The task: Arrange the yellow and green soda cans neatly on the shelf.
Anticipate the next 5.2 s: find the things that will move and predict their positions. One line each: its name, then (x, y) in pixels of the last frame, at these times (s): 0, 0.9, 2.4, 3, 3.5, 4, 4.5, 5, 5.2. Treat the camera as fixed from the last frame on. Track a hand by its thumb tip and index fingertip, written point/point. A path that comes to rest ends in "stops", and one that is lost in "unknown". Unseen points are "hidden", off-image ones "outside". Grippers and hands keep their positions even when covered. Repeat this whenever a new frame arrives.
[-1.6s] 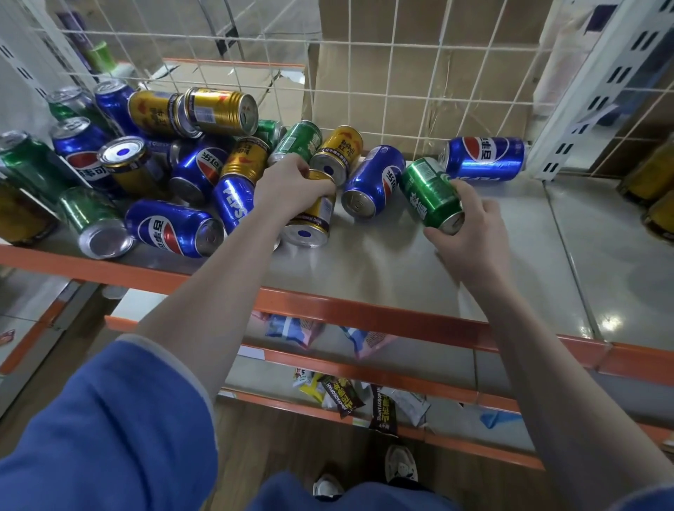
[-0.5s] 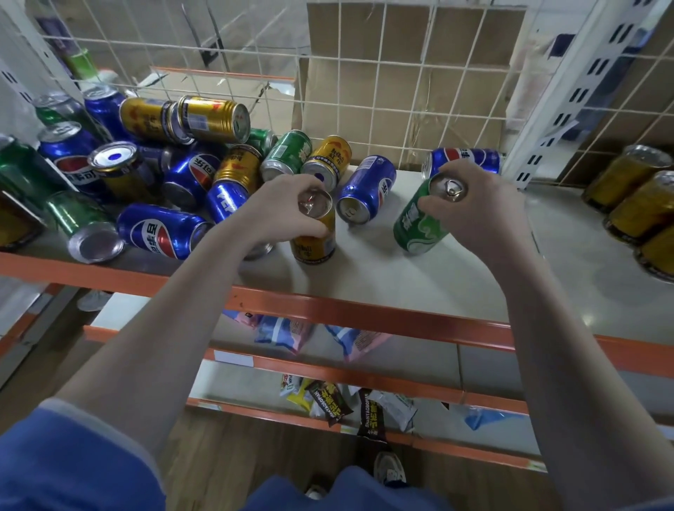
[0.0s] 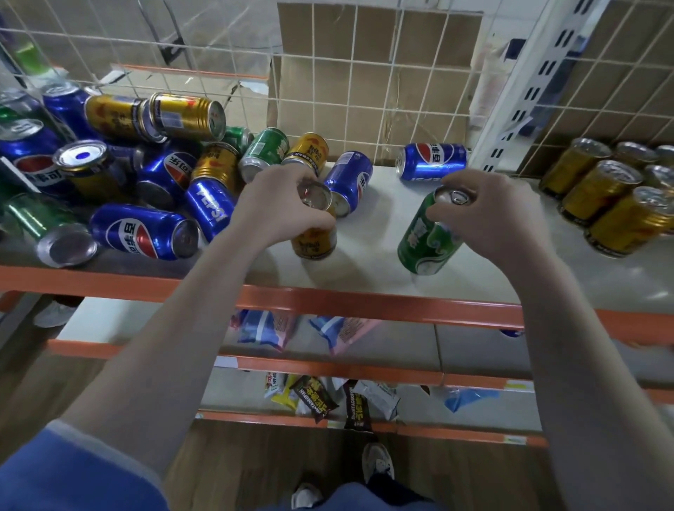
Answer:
yellow soda can: (314, 225) (592, 267) outside outside (673, 231) outside outside stops
green soda can: (432, 233) outside outside outside outside outside outside outside outside
left hand: (336, 218)/(320, 180) (666, 263)/(617, 219) outside outside outside outside outside outside outside
right hand: (438, 204)/(436, 183) outside outside outside outside outside outside outside outside

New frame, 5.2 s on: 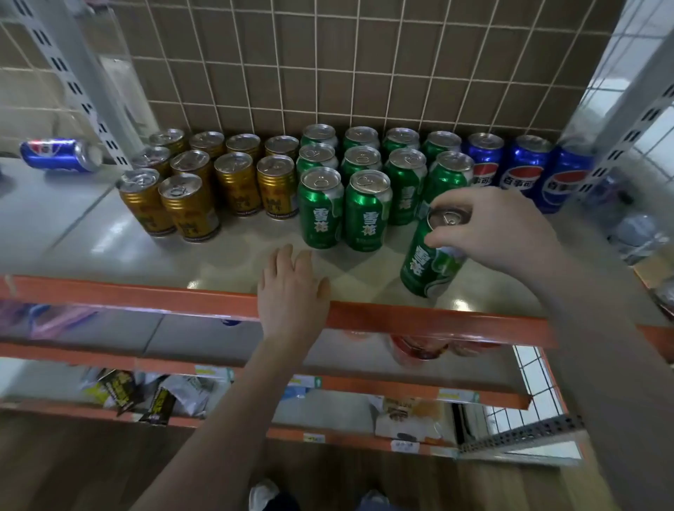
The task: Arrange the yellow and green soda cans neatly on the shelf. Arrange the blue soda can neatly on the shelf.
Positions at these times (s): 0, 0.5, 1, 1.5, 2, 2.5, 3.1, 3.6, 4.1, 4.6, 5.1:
green soda can: (435, 253) (430, 236) (424, 229) (411, 215) stops
left hand: (320, 282)/(303, 259) (346, 277)/(331, 271) (345, 281)/(330, 273) (347, 283)/(332, 277) (343, 284)/(331, 275) (343, 278)/(332, 267) (288, 279)/(261, 254) (63, 331)/(30, 305) outside outside outside
right hand: (426, 233)/(423, 209) (423, 221)/(408, 194) (414, 212)/(433, 200) (406, 198)/(414, 181) (408, 198)/(413, 185) (405, 193)/(404, 169) (388, 290)/(409, 255) (180, 327)/(208, 294) outside/(18, 245) (5, 194)/(24, 164) (64, 174)/(60, 137)

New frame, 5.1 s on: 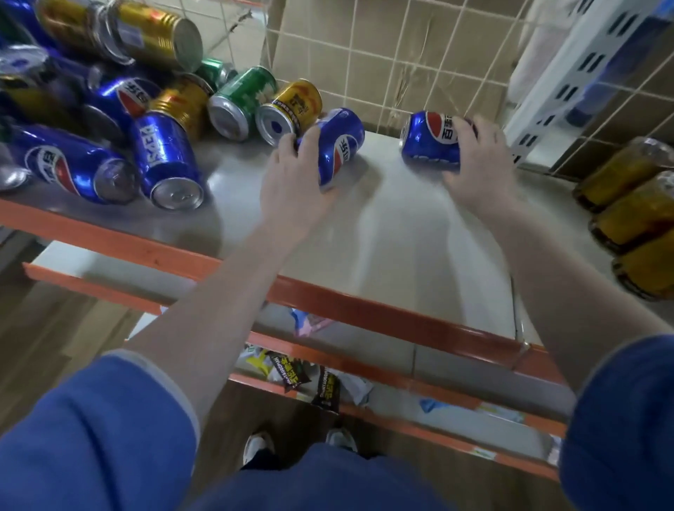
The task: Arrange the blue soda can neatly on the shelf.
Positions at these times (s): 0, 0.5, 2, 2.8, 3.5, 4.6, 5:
blue Pepsi can: (333, 145) (322, 145) (369, 198) (599, 325) outside outside outside
blue Pepsi can: (438, 140) (436, 140) (543, 260) outside outside outside outside
left hand: (339, 182)/(314, 128) (326, 177)/(303, 125) (423, 199)/(414, 141) outside outside outside outside
right hand: (453, 169)/(463, 117) (453, 168)/(460, 120) (541, 229)/(557, 186) outside outside outside outside

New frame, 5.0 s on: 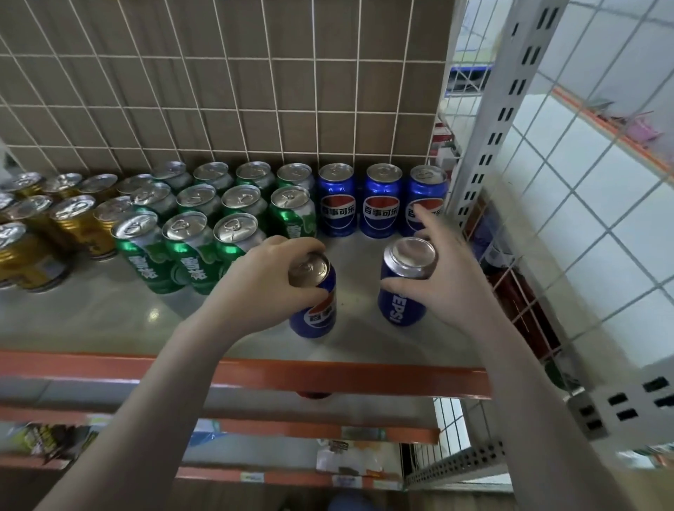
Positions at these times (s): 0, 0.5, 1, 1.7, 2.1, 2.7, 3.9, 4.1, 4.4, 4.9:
blue Pepsi can: (313, 296) (319, 296) (317, 295) (317, 298) (317, 296) (317, 293) (309, 291) (315, 292) (330, 293) (349, 283)
blue Pepsi can: (405, 281) (409, 266) (404, 252) (379, 253) (360, 228) (342, 227) stops
left hand: (325, 289)/(327, 245) (339, 278)/(322, 240) (338, 279)/(323, 239) (338, 282)/(325, 240) (338, 282)/(326, 240) (340, 284)/(326, 240) (331, 339)/(308, 288) (332, 340)/(312, 282) (345, 340)/(327, 283) (369, 287)/(354, 220)
right hand: (382, 281)/(411, 203) (394, 310)/(418, 258) (379, 240)/(405, 208) (375, 247)/(346, 217) (338, 211)/(335, 191) (319, 209)/(329, 199) (407, 323)/(422, 306) (408, 319)/(421, 301) stops

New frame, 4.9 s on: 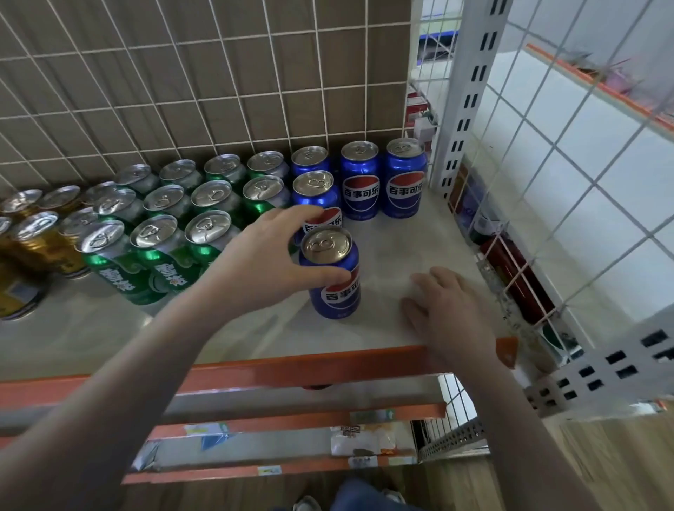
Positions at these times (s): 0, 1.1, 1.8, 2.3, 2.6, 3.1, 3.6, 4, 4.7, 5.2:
blue Pepsi can: (332, 272) (376, 201) (369, 208) stops
left hand: (352, 274)/(330, 205) (392, 188)/(390, 154) (381, 194)/(387, 163) (336, 227)/(324, 186) (203, 333)/(165, 295) outside outside outside outside outside
right hand: (405, 299)/(414, 278) (406, 291)/(414, 279) (407, 291)/(413, 278) (391, 308)/(399, 292) (309, 326)/(317, 283) outside outside outside outside outside

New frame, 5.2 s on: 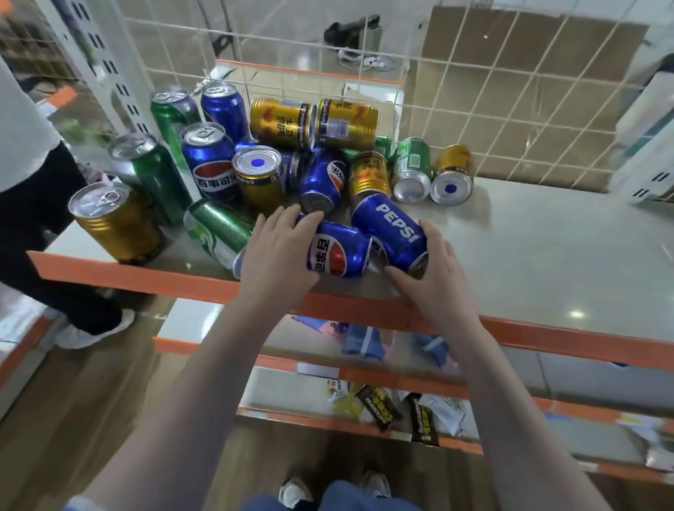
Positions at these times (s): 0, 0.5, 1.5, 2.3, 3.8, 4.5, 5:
blue Pepsi can: (332, 250) (341, 245) (371, 227) (437, 244) outside outside outside
blue Pepsi can: (392, 232) (445, 237) (492, 245) (598, 281) outside outside outside
left hand: (315, 270)/(317, 207) (336, 260)/(352, 205) (396, 208)/(377, 172) (480, 224)/(440, 191) outside outside outside
right hand: (386, 267)/(419, 218) (440, 259)/(473, 215) (479, 227)/(495, 200) (594, 271)/(612, 219) outside outside outside

